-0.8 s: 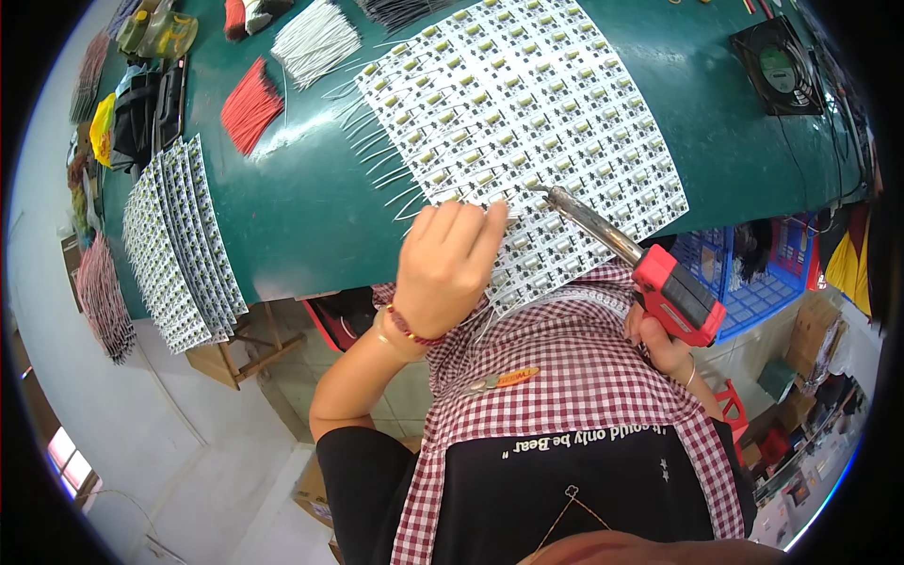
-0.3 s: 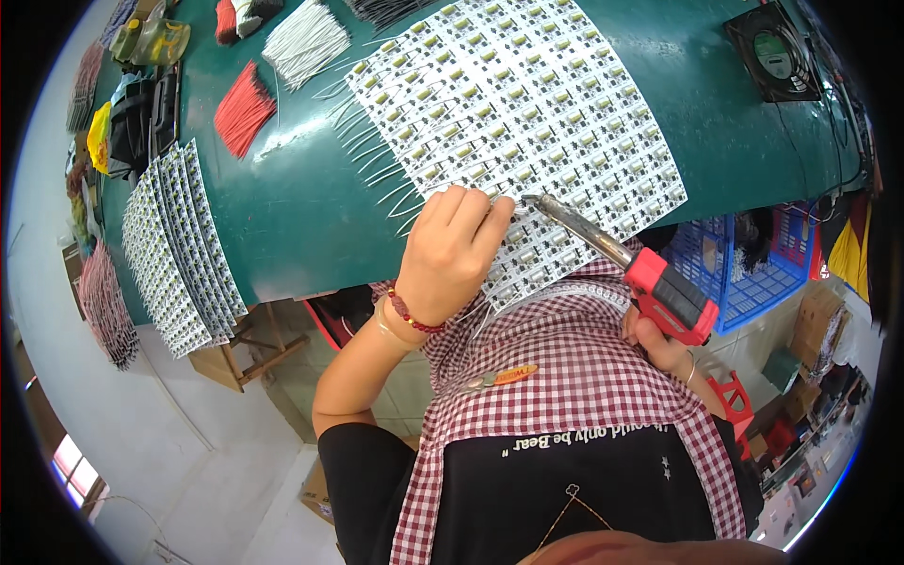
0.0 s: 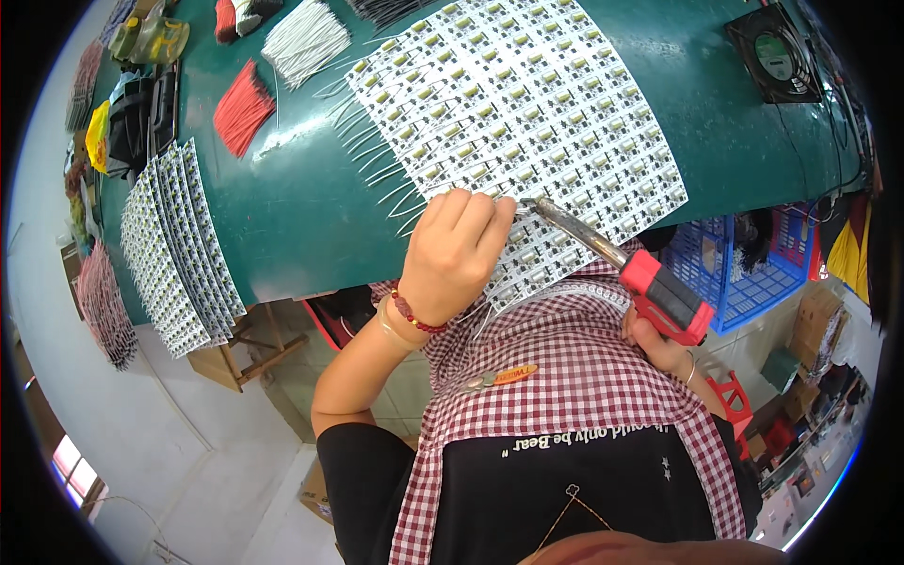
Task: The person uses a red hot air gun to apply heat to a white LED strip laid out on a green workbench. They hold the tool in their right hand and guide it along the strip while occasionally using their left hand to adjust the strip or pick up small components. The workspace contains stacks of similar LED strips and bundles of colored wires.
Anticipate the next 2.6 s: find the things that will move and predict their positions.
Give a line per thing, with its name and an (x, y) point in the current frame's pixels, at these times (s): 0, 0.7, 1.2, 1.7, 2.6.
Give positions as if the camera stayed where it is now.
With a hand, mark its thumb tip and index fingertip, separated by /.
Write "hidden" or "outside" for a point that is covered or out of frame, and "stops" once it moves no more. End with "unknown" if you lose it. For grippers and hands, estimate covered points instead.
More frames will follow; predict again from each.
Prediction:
left hand: (488, 225)/(508, 201) (487, 223)/(504, 202) (488, 225)/(506, 202) (486, 232)/(505, 215) (507, 232)/(516, 216)

